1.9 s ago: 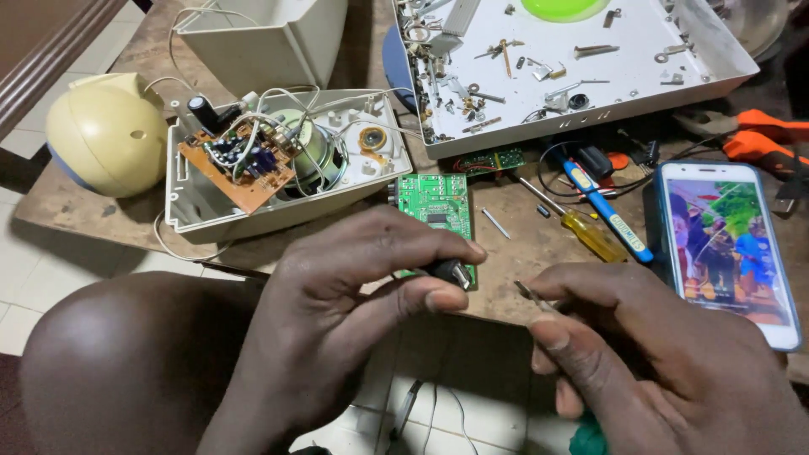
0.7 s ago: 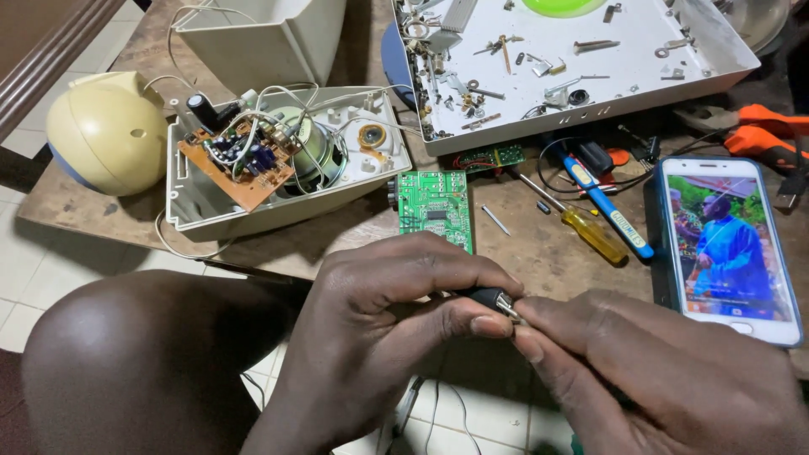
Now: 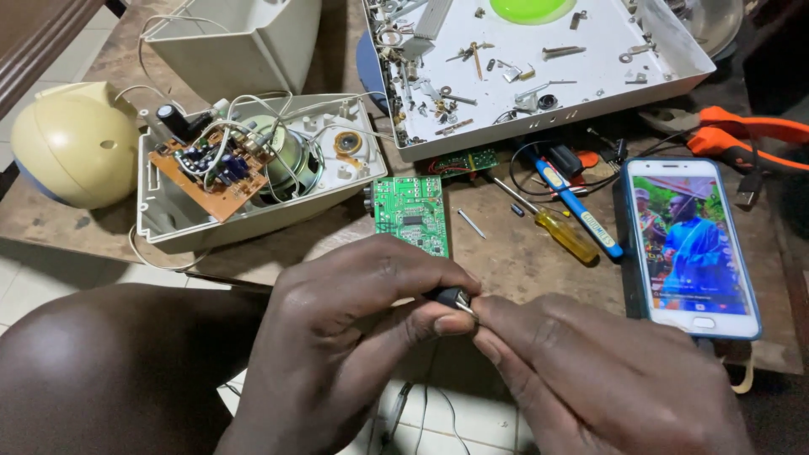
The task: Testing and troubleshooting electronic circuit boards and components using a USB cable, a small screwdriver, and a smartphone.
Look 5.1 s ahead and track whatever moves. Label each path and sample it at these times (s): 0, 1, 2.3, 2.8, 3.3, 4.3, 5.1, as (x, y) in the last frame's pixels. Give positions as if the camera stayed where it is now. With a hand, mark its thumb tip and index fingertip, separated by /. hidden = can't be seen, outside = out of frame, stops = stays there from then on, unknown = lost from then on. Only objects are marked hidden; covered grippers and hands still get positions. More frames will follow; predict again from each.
short black USB socket adapter: (453, 298) (436, 267) (448, 278) (441, 279) (445, 287) stops
left hand: (456, 321)/(465, 297) (430, 286)/(464, 259) (416, 314)/(460, 263) (430, 294)/(450, 271) (435, 300)/(454, 266) (431, 310)/(462, 269) (432, 309)/(457, 269)
right hand: (486, 339)/(482, 313) (489, 329)/(475, 279) (503, 328)/(490, 277) (502, 333)/(491, 280) (499, 331)/(491, 282) (499, 321)/(494, 273) (497, 332)/(489, 283)

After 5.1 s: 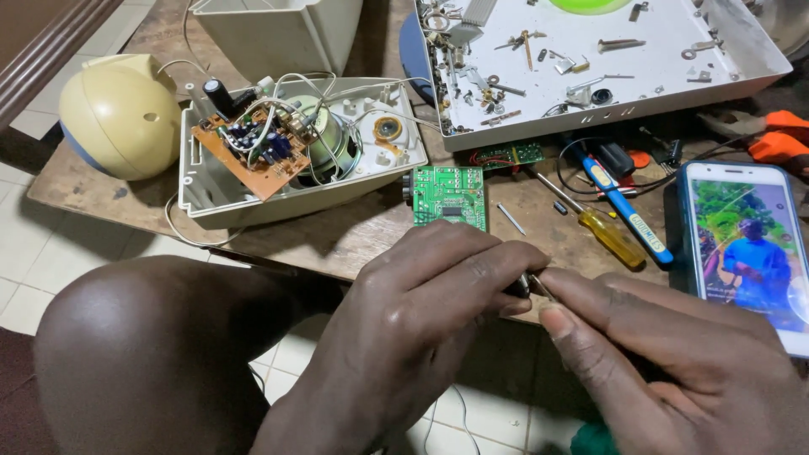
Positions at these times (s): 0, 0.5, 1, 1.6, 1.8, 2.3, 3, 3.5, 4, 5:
short black USB socket adapter: (518, 286) (517, 304) (522, 312) (544, 288) (545, 296) (506, 257) (495, 255) (515, 302) (527, 335) (492, 311)
clear-handled tester screwdriver: (551, 297) (547, 313) (555, 320) (662, 338) (662, 344) (597, 308) (548, 318) (546, 314) (545, 335) (526, 332)
left hand: (502, 304)/(535, 264) (480, 314)/(534, 276) (470, 332)/(545, 283) (535, 320)/(581, 246) (533, 319)/(582, 267) (486, 291)/(532, 235) (500, 301)/(541, 268) (469, 334)/(523, 283) (459, 349)/(530, 316) (452, 334)/(500, 296)
right hand: (560, 332)/(553, 281) (557, 343)/(546, 295) (565, 348)/(553, 306) (585, 340)/(588, 273) (580, 340)/(583, 278) (589, 322)/(551, 259) (553, 361)/(533, 321) (566, 343)/(546, 310) (566, 365)/(546, 337) (558, 359)/(546, 329)

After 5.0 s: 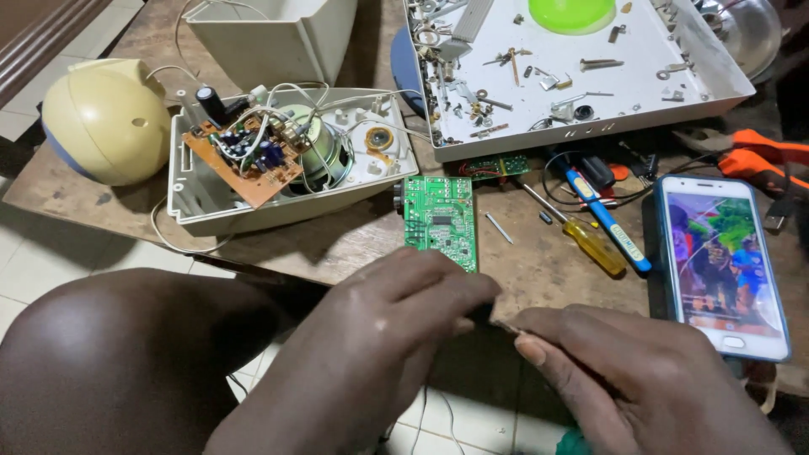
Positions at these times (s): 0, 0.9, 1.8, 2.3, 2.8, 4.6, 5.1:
short black USB socket adapter: (482, 311) hidden hidden (411, 302) (406, 273) hidden (242, 315)
clear-handled tester screwdriver: (513, 331) (545, 254) (510, 259) stops
long black USB cable: (637, 193) (637, 193) (615, 202) (517, 233) (506, 248) (387, 323) (487, 319)
left hand: (443, 333)/(489, 296) outside/(348, 416) (509, 387)/(509, 351) (461, 274)/(491, 259) (453, 243)/(488, 247) unknown
right hand: (543, 359)/(532, 330) (544, 272)/(539, 248) (530, 230)/(535, 194) (508, 294)/(500, 269) (520, 290)/(531, 247) (520, 268)/(510, 243) (556, 259)/(559, 229)

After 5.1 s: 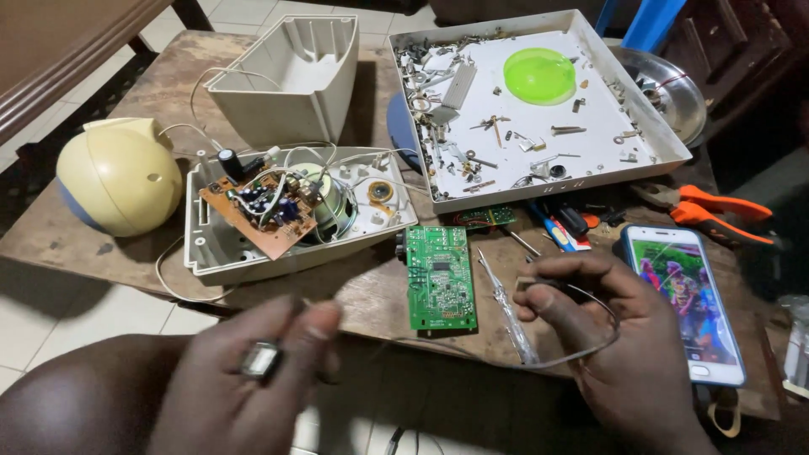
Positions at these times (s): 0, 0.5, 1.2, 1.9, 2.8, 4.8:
short black USB socket adapter: (260, 361) (417, 409) (427, 419) (435, 400) (443, 399) hidden
long black USB cable: (480, 358) (503, 425) (498, 418) (494, 413) (479, 415) (439, 325)
left hand: (317, 318)/(316, 380) (405, 427)/(406, 422) (412, 438)/(415, 419) (423, 409)/(418, 387) (439, 366)/(416, 382) (2, 269)/(67, 283)
right hand: (536, 301)/(537, 275) (479, 432)/(449, 417) outside/(425, 451) (514, 420)/(474, 365) (457, 439)/(456, 401) unknown

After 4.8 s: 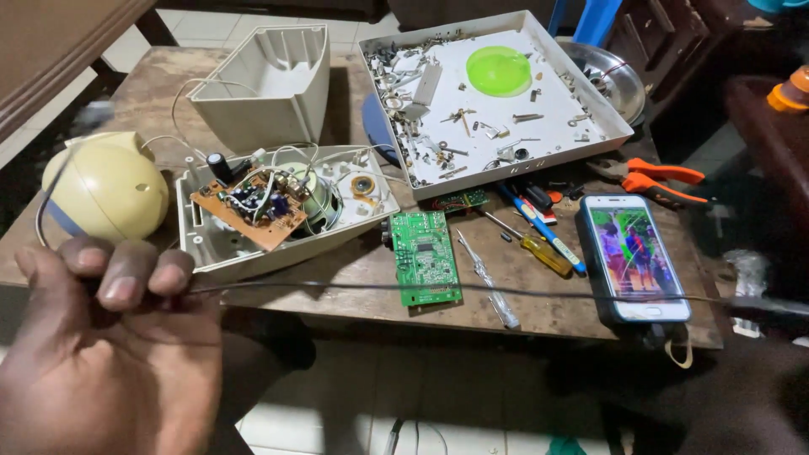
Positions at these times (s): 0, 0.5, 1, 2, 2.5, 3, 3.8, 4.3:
short black USB socket adapter: hidden (655, 341) (682, 348) (694, 350) (666, 337) (660, 329) stops
long black USB cable: (417, 287) (351, 288) (547, 315) (585, 345) (550, 295) (522, 289) stops
left hand: (21, 257)/(84, 264) (400, 262)/(446, 289) (575, 307)/(606, 313) (608, 343)/(632, 343) (582, 284)/(605, 294) (615, 174)/(580, 205) (621, 194)/(604, 210) (623, 200)/(606, 211)

